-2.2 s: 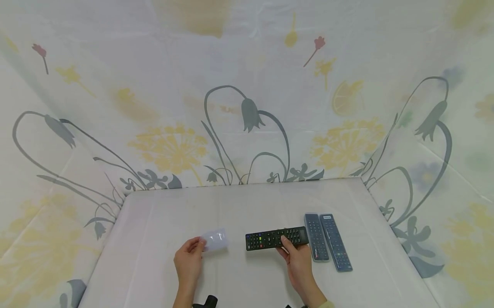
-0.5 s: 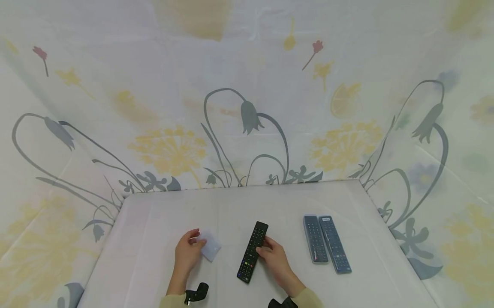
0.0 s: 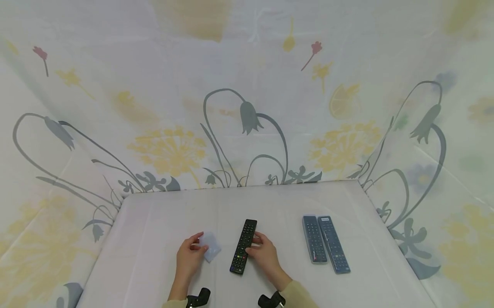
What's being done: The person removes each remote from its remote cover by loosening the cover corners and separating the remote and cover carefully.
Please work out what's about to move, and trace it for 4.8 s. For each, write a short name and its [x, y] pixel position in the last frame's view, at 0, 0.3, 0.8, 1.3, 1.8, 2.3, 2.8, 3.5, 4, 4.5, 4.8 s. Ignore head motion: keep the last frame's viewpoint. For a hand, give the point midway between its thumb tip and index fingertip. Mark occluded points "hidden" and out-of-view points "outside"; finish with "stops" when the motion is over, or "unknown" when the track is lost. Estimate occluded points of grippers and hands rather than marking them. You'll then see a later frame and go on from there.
black remote control: [244, 246] [243, 247] [230, 250] [225, 247] stops
black remote control: [314, 239] [314, 239] [314, 239] [314, 239] [314, 239] [314, 239] [314, 239] [314, 239] [311, 231] stops
translucent silicone remote cover: [314, 240] [314, 240] [314, 240] [314, 240] [314, 240] [314, 240] [314, 240] [314, 240] [311, 232] stops
left hand: [207, 239] [206, 240] [206, 239] [206, 237] [204, 238] [204, 240] [203, 242] [202, 241] [217, 239] [234, 240] [235, 238]
right hand: [253, 240] [249, 240] [236, 244] [231, 249] [236, 247] [251, 239] [280, 228] [311, 230] stops

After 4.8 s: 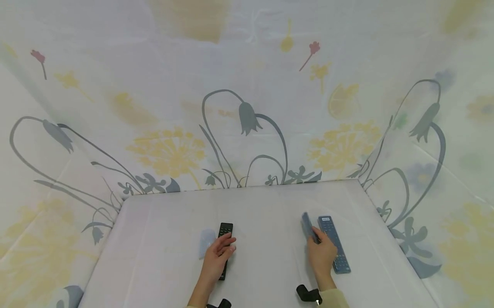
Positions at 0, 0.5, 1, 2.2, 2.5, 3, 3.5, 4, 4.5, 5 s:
black remote control: [310, 230] [283, 237] [266, 246] [255, 244] stops
translucent silicone remote cover: [310, 231] [285, 239] [267, 249] [257, 250] stops
left hand: [235, 238] [236, 235] [244, 230] [253, 230] stops
right hand: [313, 231] [289, 232] [272, 239] [264, 237] [261, 233] [257, 235] [259, 234] [260, 233] [260, 232] [259, 229]

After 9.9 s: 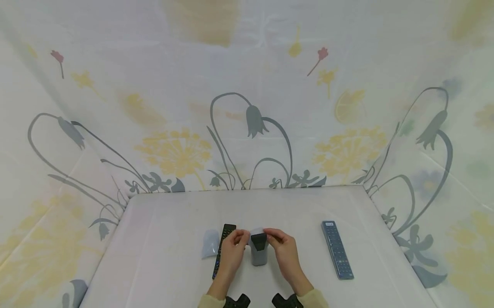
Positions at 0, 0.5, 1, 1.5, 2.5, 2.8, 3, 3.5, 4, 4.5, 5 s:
left hand: [251, 231] [252, 235] [251, 236] [251, 239] [252, 242] [252, 241] [252, 240] [252, 240] [253, 239] [254, 243] [254, 246]
right hand: [267, 232] [269, 232] [269, 234] [269, 237] [269, 237] [270, 236] [271, 238] [271, 240] [272, 242] [272, 245] [272, 248]

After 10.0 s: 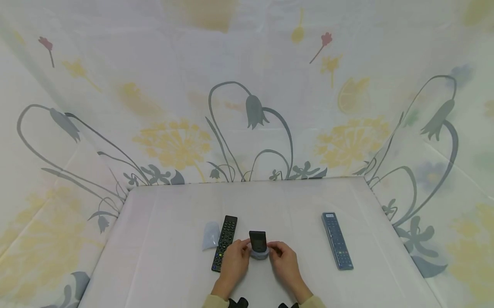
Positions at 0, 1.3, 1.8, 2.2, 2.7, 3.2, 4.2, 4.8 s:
black remote control: [259, 244] [264, 238] [265, 235] [269, 234] [275, 235] [278, 236] stops
translucent silicone remote cover: [259, 255] [261, 253] [259, 248] [258, 245] [260, 240] stops
right hand: [272, 247] [270, 240] [271, 237] stops

